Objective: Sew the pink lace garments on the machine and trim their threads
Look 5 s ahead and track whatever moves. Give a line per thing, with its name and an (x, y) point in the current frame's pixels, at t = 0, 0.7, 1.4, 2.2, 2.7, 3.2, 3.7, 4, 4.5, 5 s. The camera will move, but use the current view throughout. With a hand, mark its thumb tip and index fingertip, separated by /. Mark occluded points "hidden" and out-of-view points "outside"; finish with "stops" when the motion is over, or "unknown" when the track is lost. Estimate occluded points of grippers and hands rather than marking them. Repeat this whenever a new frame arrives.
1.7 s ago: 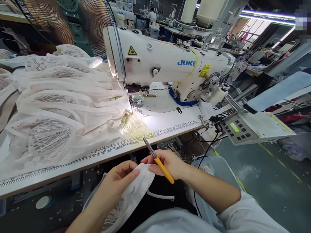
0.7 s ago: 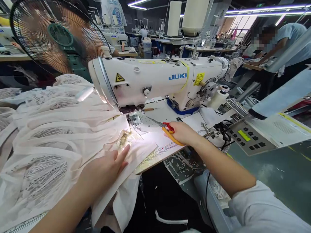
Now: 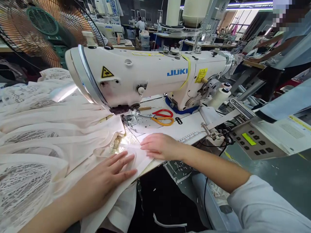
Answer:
pink lace garment: (121, 191) (126, 204) (119, 211) (120, 201) (125, 192) (122, 192) (125, 188) (124, 188) (126, 193) (128, 192)
small black marking tool: (178, 120) (179, 120) (126, 159) (120, 162) (119, 161) (119, 161) (124, 160) (128, 159) (134, 158) (135, 161)
left hand: (117, 177)/(137, 174) (131, 181)/(133, 164) (127, 189)/(124, 168) (128, 187)/(123, 168) (128, 186)/(125, 168) (127, 186)/(123, 168) (130, 185)/(126, 167) (128, 184)/(125, 167) (131, 185)/(131, 167) (132, 182)/(135, 166)
right hand: (147, 151)/(144, 149) (178, 120)/(179, 120) (130, 160)/(131, 163) (124, 161)/(127, 164) (139, 158)/(139, 163) (126, 162)/(126, 164) (135, 160)/(135, 164) (142, 161)/(141, 165) (137, 160)/(140, 161) (140, 160)/(141, 162)

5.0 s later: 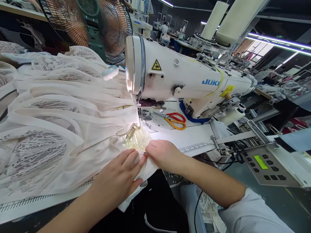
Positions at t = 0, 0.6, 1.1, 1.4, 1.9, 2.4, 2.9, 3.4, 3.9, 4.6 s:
pink lace garment: (136, 183) (139, 181) (139, 180) (139, 180) (141, 179) (140, 180) (137, 185) (140, 177) (140, 175) (139, 174)
small black marking tool: (145, 154) (145, 152) (147, 153) (149, 153) hidden hidden hidden hidden hidden (188, 128)
left hand: (141, 174)/(146, 158) (142, 173)/(147, 158) (141, 173)/(147, 158) (141, 172)/(147, 157) (144, 172)/(147, 158) (144, 173)/(147, 158) (140, 175)/(142, 162) (139, 174)/(145, 162) (139, 172)/(146, 162) (135, 166)/(136, 152)
right hand: (150, 154)/(151, 157) (150, 154)/(151, 156) (159, 154)/(159, 156) (155, 155)/(155, 157) (157, 154)/(157, 156) (159, 149)/(154, 146) (146, 154)/(144, 158) (155, 141)/(156, 141) (169, 126)/(165, 129) (188, 129)/(186, 120)

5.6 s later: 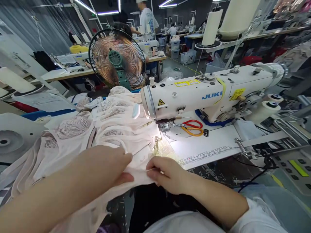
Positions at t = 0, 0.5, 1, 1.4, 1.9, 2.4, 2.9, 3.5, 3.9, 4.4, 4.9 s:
pink lace garment: (114, 191) (131, 155) (127, 161) (117, 156) (117, 149) (120, 145) (120, 143) (120, 140) (120, 138) (118, 133) (117, 130)
left hand: (133, 170)/(125, 163) (142, 134)/(140, 132) (146, 134)/(148, 138) (157, 143)/(158, 136) (160, 140)/(159, 133) (159, 139)/(159, 133) (160, 140)/(160, 133) (158, 137)/(159, 132) (155, 141)/(162, 139) (155, 138)/(159, 139) (152, 133)/(157, 134)
right hand: (149, 172)/(147, 174) (164, 146)/(163, 149) (157, 141)/(155, 141) (160, 145)/(157, 141) (164, 151)/(160, 146) (164, 150)/(159, 149) (163, 151)/(158, 149) (162, 149)/(159, 148) (163, 148)/(160, 148) (164, 146)/(161, 147) (164, 145)/(162, 147)

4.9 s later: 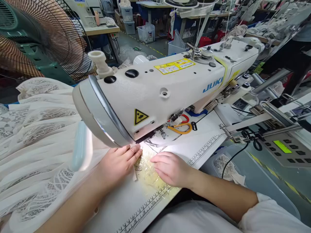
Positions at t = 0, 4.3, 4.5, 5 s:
red and yellow scissors: (178, 124) (206, 160) (204, 194) (180, 179)
pink lace garment: (51, 188) hidden outside outside
right hand: (157, 169)/(153, 171) (195, 168)/(203, 162) (197, 222)/(195, 192) (177, 195)/(184, 186)

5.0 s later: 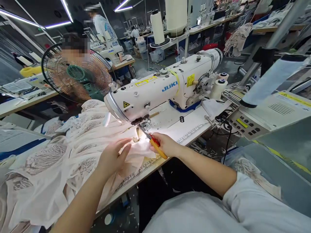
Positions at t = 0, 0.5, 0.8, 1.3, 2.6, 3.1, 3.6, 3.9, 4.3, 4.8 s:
red and yellow scissors: (154, 143) (153, 134) (142, 144) (134, 153) (143, 154) (136, 153) (122, 163) (130, 162) (117, 169) outside
pink lace garment: (107, 175) (113, 162) (107, 165) (94, 174) hidden (83, 192) (83, 201) (115, 191) (83, 211) hidden
right hand: (150, 151)/(154, 145) (142, 144)/(148, 138) (127, 158)/(135, 146) (121, 164)/(128, 155) (143, 159)/(147, 155) (134, 157)/(134, 153) (121, 170)/(120, 165) (121, 174)/(128, 163) (96, 194)/(113, 170) unknown

